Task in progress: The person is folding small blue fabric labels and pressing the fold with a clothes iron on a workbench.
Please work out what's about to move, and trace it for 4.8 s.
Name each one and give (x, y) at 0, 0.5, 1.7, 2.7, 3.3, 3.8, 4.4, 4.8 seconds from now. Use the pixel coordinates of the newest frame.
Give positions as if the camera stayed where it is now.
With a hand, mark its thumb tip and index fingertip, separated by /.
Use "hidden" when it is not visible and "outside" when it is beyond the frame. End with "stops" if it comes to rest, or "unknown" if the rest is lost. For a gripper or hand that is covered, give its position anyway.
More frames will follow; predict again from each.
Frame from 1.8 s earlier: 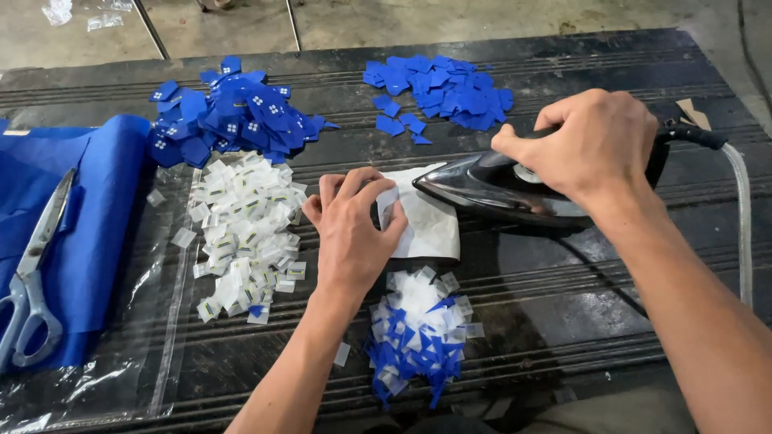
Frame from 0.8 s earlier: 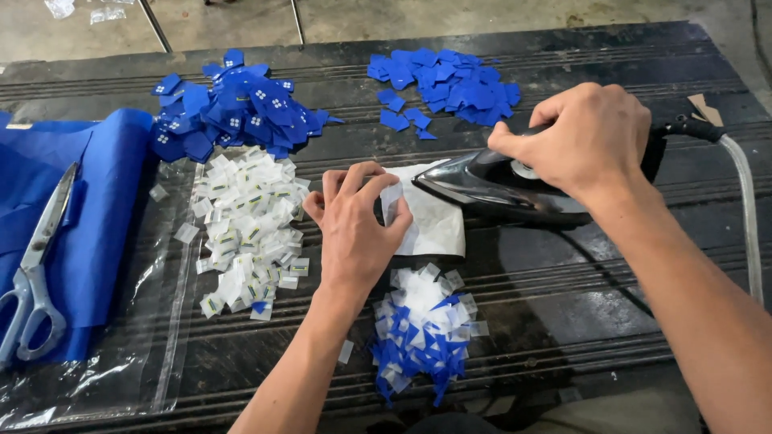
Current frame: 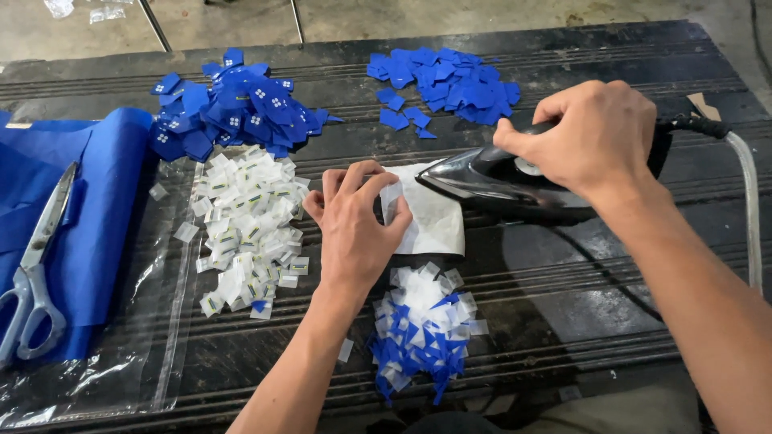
black clothes iron: (545, 177) (549, 128) (569, 95) stops
white square pressing cloth: (422, 210) (422, 210) (422, 210) (424, 209) (417, 196) (415, 188) (343, 167) (343, 161)
left hand: (399, 203)/(398, 186) (400, 201)/(399, 189) (397, 202)/(396, 185) (414, 223)/(417, 186) (428, 209)/(410, 175) (424, 227)/(418, 195) (345, 198)/(360, 178) (378, 186)/(364, 178)
right hand: (498, 120)/(543, 151) (567, 46)/(573, 101) (688, 115)/(675, 95) (458, 171)/(441, 169) (439, 176)/(438, 169) (457, 162)/(444, 165) (421, 198)/(420, 187) (421, 203)/(420, 192)

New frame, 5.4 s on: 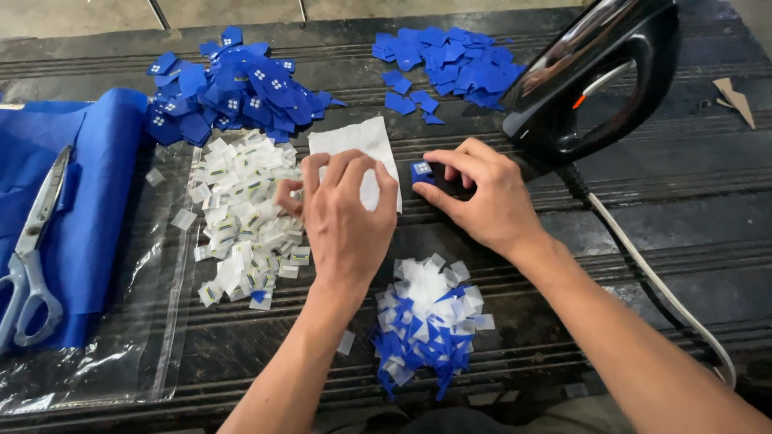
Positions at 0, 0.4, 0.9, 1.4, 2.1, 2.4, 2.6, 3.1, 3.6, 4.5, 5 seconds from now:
small clear backing film: (422, 169) (423, 169) (429, 169) (427, 166) (427, 164) (427, 162) (427, 163) (442, 157) (429, 269) hidden hidden
left hand: (378, 166)/(381, 175) (421, 184)/(413, 133) (420, 181)/(411, 135) (418, 177)/(405, 133) (417, 177)/(404, 131) (417, 177)/(403, 130) (416, 178)/(404, 132) (407, 172)/(401, 137) (404, 168)/(409, 156) (410, 171)/(404, 144) (411, 171)/(400, 143)
right hand: (421, 188)/(425, 161) (424, 185)/(426, 158) (429, 182)/(428, 157) (426, 179)/(431, 166) (429, 173)/(429, 169) (435, 169)/(432, 166) (434, 170)/(434, 165) (446, 156)/(446, 147) (441, 266)/(429, 269) (416, 167)/(423, 132) (423, 165)/(431, 134)

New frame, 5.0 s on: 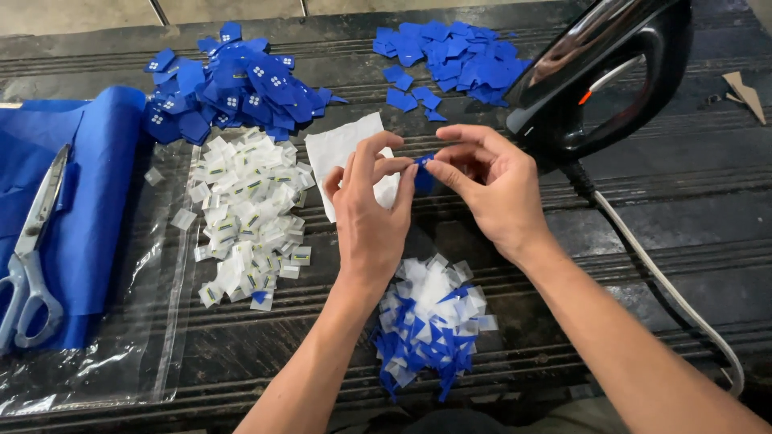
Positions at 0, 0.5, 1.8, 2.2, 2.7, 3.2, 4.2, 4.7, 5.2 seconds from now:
white square pressing cloth: (352, 165) (352, 165) (355, 164) (361, 155) (356, 149) stops
small blue fabric label: (423, 171) (406, 160) hidden hidden hidden hidden hidden hidden hidden
small notched blue fabric label: (426, 98) (426, 98) (426, 98) (426, 98) (426, 105) (425, 110) (431, 173) (435, 170) (437, 172)
tiny blue triangular fabric scrap: (434, 116) (434, 116) (434, 116) (434, 116) hidden hidden hidden hidden (455, 158)
left hand: (414, 169)/(403, 142) (397, 160)/(393, 151) (398, 163)/(399, 163) (409, 174)/(407, 163) (400, 172)/(406, 158) (389, 155)/(408, 113) (399, 138)/(419, 130) (407, 138)/(420, 127) (414, 163)/(402, 126)
right hand: (427, 164)/(434, 132) (448, 147)/(440, 136) (434, 155)/(422, 145) (436, 126)/(443, 111) (434, 121)/(434, 126) (421, 138)/(427, 136) (433, 183)/(441, 187) (450, 171)/(456, 182) (462, 155)/(460, 159)

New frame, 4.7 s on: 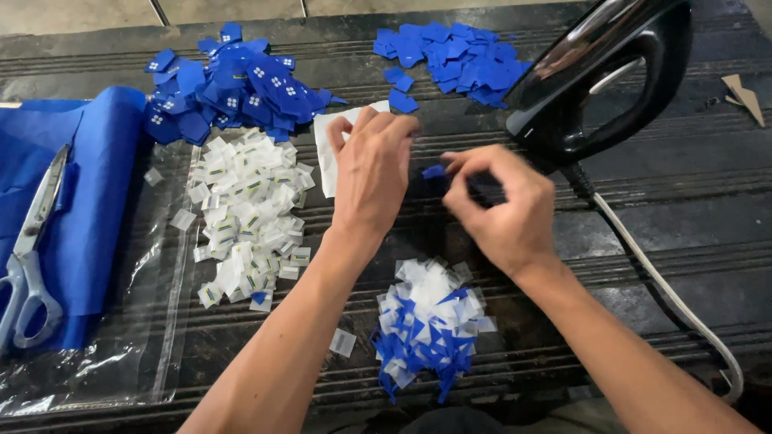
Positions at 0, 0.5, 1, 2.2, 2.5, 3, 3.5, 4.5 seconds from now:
small notched blue fabric label: (434, 172) (437, 174) (423, 183) (423, 183) (423, 183) (423, 183) (412, 176) (421, 177)
tiny blue triangular fabric scrap: hidden (455, 159) (452, 153) (439, 166) (422, 248) hidden hidden hidden
left hand: (407, 139)/(419, 129) (414, 165)/(402, 127) (419, 170)/(410, 129) (382, 138)/(401, 134) (394, 152)/(404, 145) (381, 153)/(387, 150) (379, 154)/(383, 151) (385, 161)/(383, 154)
right hand: (449, 173)/(456, 183) (461, 157)/(460, 161) (463, 152)/(461, 155) (447, 167)/(440, 161) (430, 250)/(420, 236) (423, 205)/(423, 200) (428, 183)/(425, 174) (429, 178)/(427, 161)

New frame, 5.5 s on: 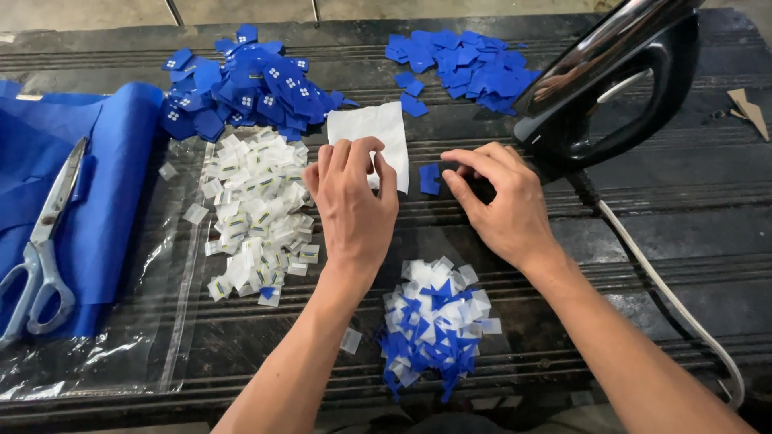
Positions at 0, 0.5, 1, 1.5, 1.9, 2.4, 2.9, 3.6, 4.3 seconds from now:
left hand: (375, 159)/(383, 153) (313, 206)/(309, 169) (289, 221)/(280, 183) (287, 181)/(282, 182) (274, 171)/(281, 157) (272, 175)/(270, 157) (265, 188)/(274, 153) (270, 183)/(274, 159) (258, 165)/(262, 145)

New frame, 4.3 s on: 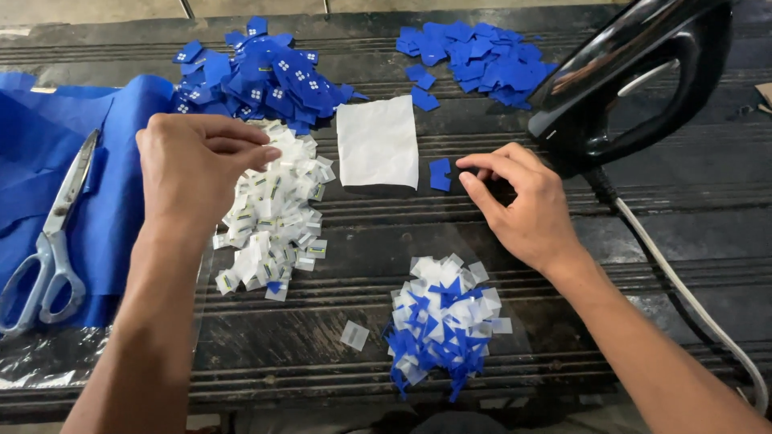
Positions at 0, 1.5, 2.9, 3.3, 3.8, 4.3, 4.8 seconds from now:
white square pressing cloth: (378, 143) (378, 143) (378, 143) (378, 143) (378, 143) (378, 138) (429, 136)
left hand: (265, 158)/(270, 137) (438, 163)/(431, 144) (439, 179)/(432, 180) (439, 179)/(430, 179) (436, 178)/(433, 179) (399, 189)/(410, 157) (429, 170)/(451, 149)
right hand: (460, 174)/(458, 165) (444, 177)/(445, 171) (445, 168)/(446, 149) (446, 168)/(445, 147) (449, 159)/(447, 141) (455, 146)/(451, 139) (504, 118)/(484, 89)

